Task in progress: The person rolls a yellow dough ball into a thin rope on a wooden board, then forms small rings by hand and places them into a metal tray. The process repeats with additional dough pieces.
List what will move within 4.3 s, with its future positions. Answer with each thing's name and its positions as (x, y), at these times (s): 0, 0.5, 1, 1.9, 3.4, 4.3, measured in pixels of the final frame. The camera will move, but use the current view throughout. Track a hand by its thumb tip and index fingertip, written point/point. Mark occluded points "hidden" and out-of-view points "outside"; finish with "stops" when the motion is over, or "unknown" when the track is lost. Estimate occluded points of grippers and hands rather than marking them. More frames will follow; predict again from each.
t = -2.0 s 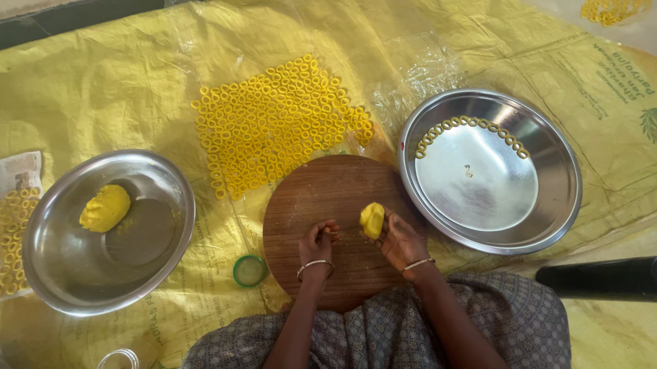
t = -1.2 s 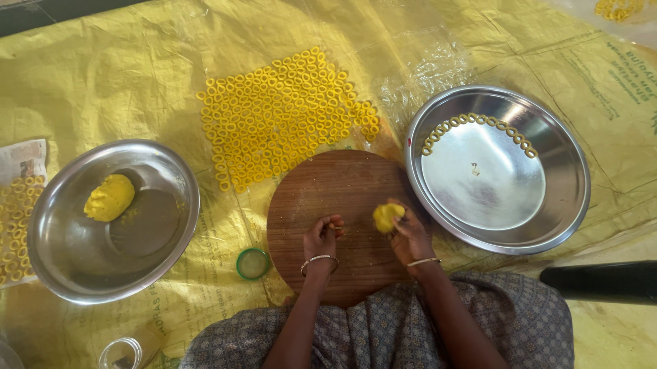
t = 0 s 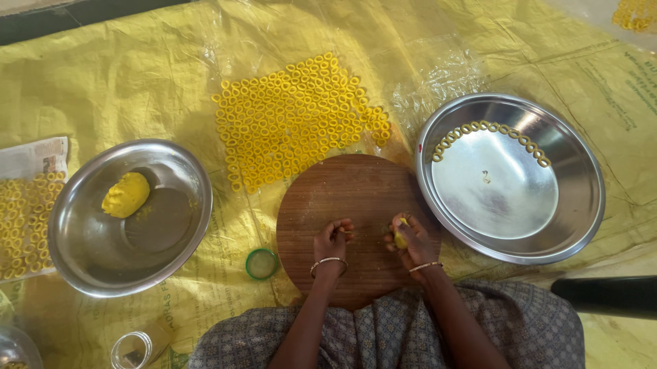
small yellow dough piece: (401, 233) (397, 237) (385, 230) (413, 241) hidden hidden
left hand: (341, 228)/(348, 222) (342, 228)/(349, 221) (342, 228)/(349, 221) (342, 227)/(348, 220) (328, 215)/(331, 208) (327, 216)/(331, 207)
right hand: (396, 220)/(394, 219) (416, 212)/(392, 225) (401, 222)/(386, 219) (428, 206)/(416, 233) (345, 214)/(354, 183) (335, 168)/(340, 144)

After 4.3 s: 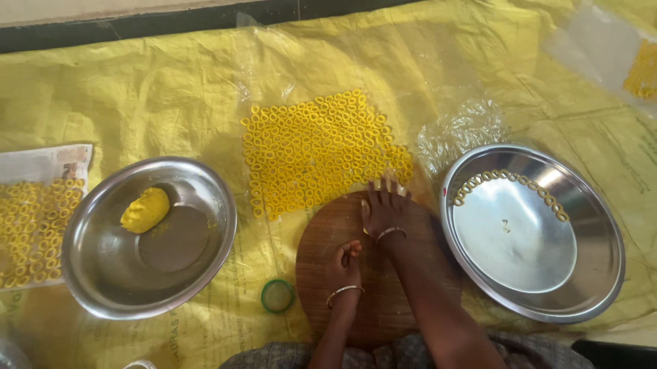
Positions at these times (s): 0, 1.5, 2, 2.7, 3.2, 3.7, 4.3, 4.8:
small yellow dough piece: hidden (395, 250) (399, 255) (373, 230) (395, 280) (376, 228) (398, 275) (390, 234)
left hand: (353, 251)/(358, 242) (359, 252)/(360, 242) (356, 254)/(356, 242) (357, 252)/(358, 242) (355, 257)/(355, 245) (356, 255)/(356, 242) (366, 260)/(361, 246) (363, 291)/(340, 243)
right hand: (365, 202)/(371, 178) (364, 264)/(359, 236) (363, 270)/(361, 243) (355, 211)/(353, 188) (396, 309)/(386, 280) (376, 213)/(385, 186) (412, 299)/(411, 268) (398, 220)/(408, 194)

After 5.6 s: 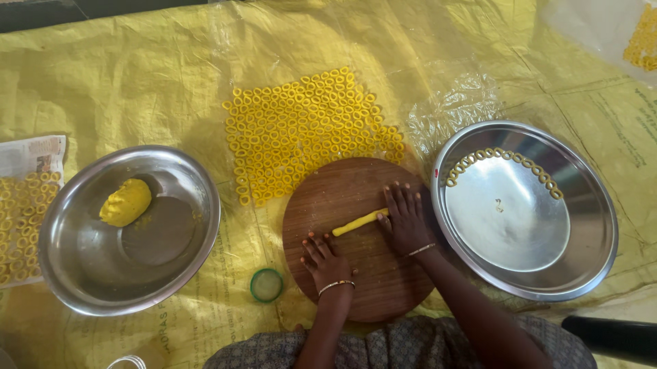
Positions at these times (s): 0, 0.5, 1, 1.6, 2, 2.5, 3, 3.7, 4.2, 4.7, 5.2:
small yellow dough piece: (372, 217) (385, 250) (392, 264) (385, 239) (388, 270) (389, 270) (364, 233) (369, 263) (382, 275) (397, 273) (403, 272)
round wooden board: (360, 240) (372, 260) (378, 271) (380, 266) stops
left hand: (357, 272)/(322, 234) (332, 273)/(283, 246) (338, 286)/(318, 254) (335, 277)/(314, 251) (336, 291)/(317, 252) (334, 288)/(315, 249) (339, 295)/(317, 253) (334, 293)/(315, 251) (338, 293)/(320, 254) (336, 293)/(322, 256) (336, 293)/(315, 250)
right hand: (381, 216)/(390, 187) (395, 258)/(402, 229) (403, 270)/(408, 240) (360, 231)/(364, 203) (357, 285)/(358, 263) (406, 268)/(408, 249) (340, 209)/(341, 183) (370, 256)/(363, 227) (365, 290)/(357, 263) (399, 283)/(398, 257) (366, 205)/(371, 177)

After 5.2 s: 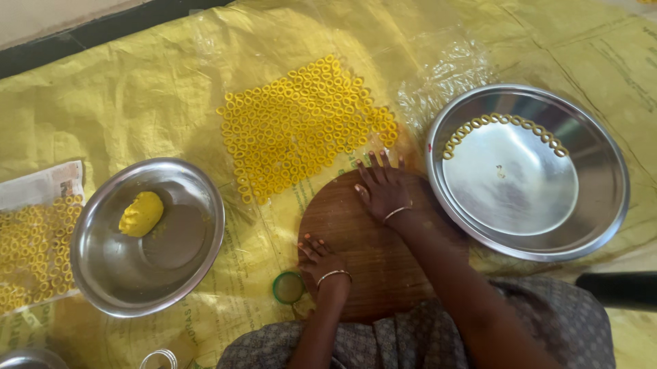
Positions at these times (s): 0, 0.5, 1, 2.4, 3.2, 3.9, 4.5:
small yellow dough piece: (400, 248) (406, 246) (388, 237) (391, 248) (393, 245) (376, 237) (357, 205)
left hand: (342, 276)/(317, 237) (337, 271)/(317, 238) (342, 274)/(318, 240) (343, 265)/(319, 240) (342, 261)/(322, 239) (349, 266)/(334, 247) (348, 266)/(325, 242)
right hand: (357, 187)/(358, 160) (388, 273)/(378, 243) (358, 245)/(354, 215) (397, 264)/(395, 234) (391, 282)/(379, 251) (358, 259)/(345, 233) (325, 190)/(321, 164)

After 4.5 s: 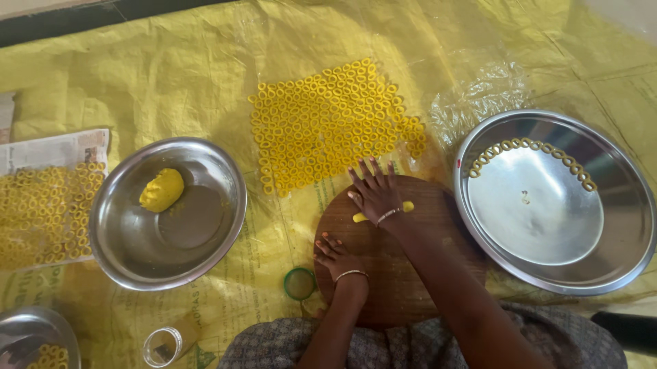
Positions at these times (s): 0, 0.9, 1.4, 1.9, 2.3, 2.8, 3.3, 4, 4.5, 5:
small yellow dough piece: (383, 212) (386, 214) (410, 269) (392, 210) (410, 257) (408, 239) (410, 262) (397, 232) (390, 229) hidden
left hand: (363, 272)/(341, 245) (362, 273)/(339, 244) (367, 265)/(347, 240) (360, 273)/(337, 244) (370, 259)/(349, 246) (364, 255)/(338, 235) (369, 264)/(350, 247) (364, 273)/(346, 247) (357, 266)/(337, 239) (356, 272)/(337, 242)
right hand: (352, 193)/(352, 167) (383, 190)/(385, 164) (413, 298)/(413, 264) (389, 183)/(391, 157) (417, 273)/(412, 242) (379, 237)/(375, 209) (388, 283)/(380, 254) (363, 227)/(359, 201) (403, 244)/(404, 231) (387, 270)/(397, 237)

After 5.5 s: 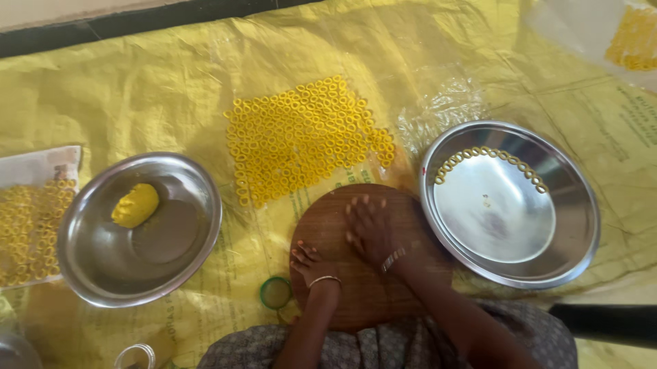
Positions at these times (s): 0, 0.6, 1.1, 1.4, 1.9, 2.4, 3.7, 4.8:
small yellow dough piece: hidden (363, 211) (385, 269) (372, 227) (375, 258) (369, 238) (371, 222) (381, 236)
left hand: (332, 274)/(312, 249) (335, 280)/(315, 254) (331, 277)/(314, 249) (334, 271)/(316, 251) (337, 290)/(324, 265) (333, 276)/(314, 250) stops
right hand: (348, 235)/(350, 205) (348, 186)/(352, 163) (380, 301)/(369, 274) (346, 227)/(341, 201) (349, 283)/(340, 254) (371, 228)/(377, 204) (361, 202)/(364, 177) (352, 234)/(352, 207)

